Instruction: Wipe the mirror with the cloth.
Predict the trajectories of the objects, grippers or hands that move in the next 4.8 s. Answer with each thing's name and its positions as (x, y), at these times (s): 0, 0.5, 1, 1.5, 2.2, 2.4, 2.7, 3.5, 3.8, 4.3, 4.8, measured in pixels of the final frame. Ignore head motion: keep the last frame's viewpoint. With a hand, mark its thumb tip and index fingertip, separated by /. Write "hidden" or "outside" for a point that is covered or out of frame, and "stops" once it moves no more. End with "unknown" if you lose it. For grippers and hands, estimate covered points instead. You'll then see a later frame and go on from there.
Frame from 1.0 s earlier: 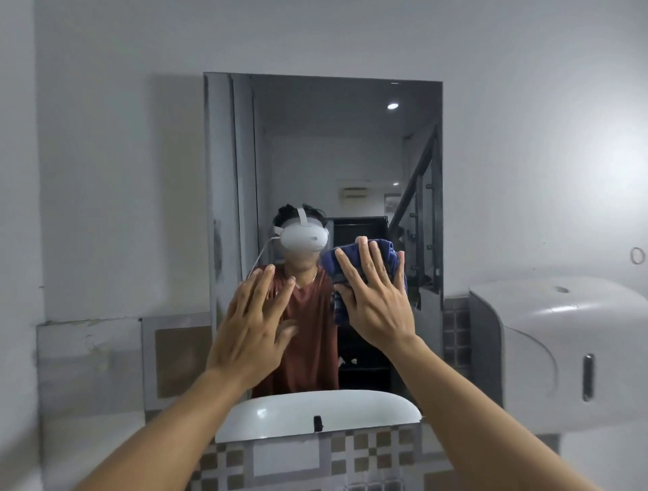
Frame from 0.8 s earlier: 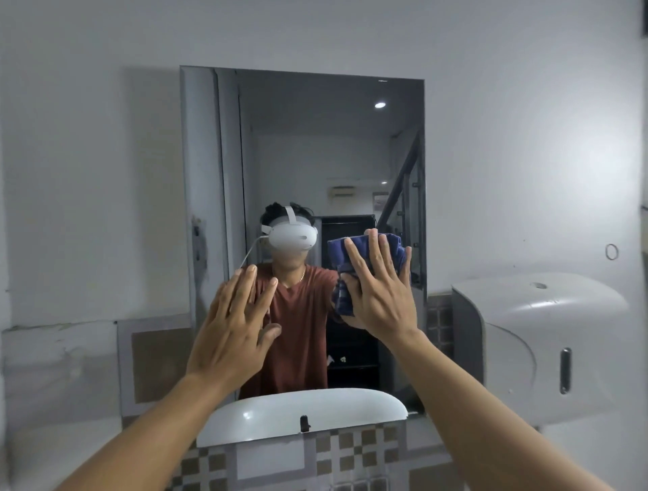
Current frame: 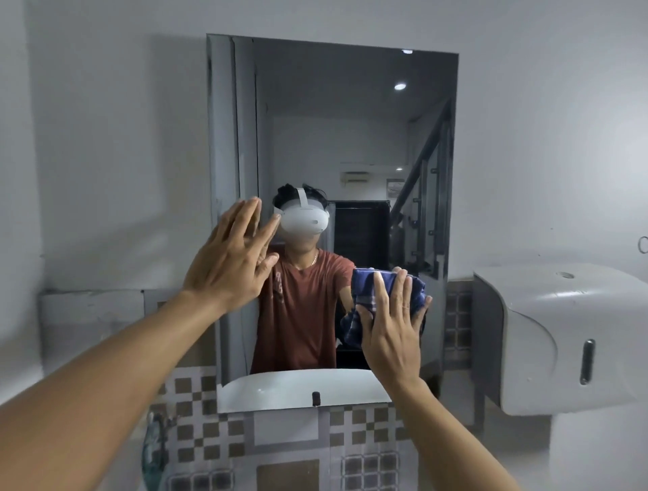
dark blue plaid cloth: (385, 302) (304, 307) (266, 346) (322, 332) (410, 336) (410, 356) (394, 377) (269, 380) (256, 398) (250, 426) (199, 440)
left hand: (271, 255)/(271, 213) (262, 253)/(266, 210) (255, 256)/(260, 214) (266, 304)/(266, 260) (273, 310)/(269, 264) (272, 310)/(269, 263) (262, 307)/(258, 264) (257, 306)/(257, 261) (257, 306)/(257, 261) (228, 308)/(244, 272) (162, 412)/(197, 381)
right hand: (367, 303)/(381, 273) (278, 317)/(281, 280) (244, 364)/(237, 331) (304, 355)/(310, 310) (386, 342)/(405, 304) (388, 364)/(403, 328) (373, 387)/(388, 349) (251, 405)/(237, 366) (238, 428)/(216, 393) (230, 453)/(207, 437) (218, 410)/(202, 393)

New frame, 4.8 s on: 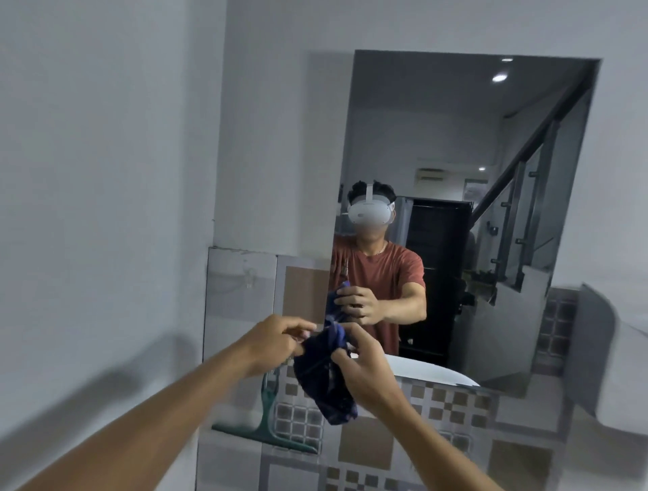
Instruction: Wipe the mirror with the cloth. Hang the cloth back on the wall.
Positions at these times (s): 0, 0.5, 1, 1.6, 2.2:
dark blue plaid cloth: (324, 372) (283, 327) (253, 269) (245, 280) (246, 286)
left hand: (298, 346)/(322, 329) (275, 291)/(275, 294) (240, 235)/(241, 231) (226, 248)/(225, 233) (234, 265)/(238, 255)
right hand: (338, 354)/(328, 338) (325, 316)/(303, 288) (281, 241)/(268, 237) (264, 263)/(258, 256) (262, 276)/(254, 266)

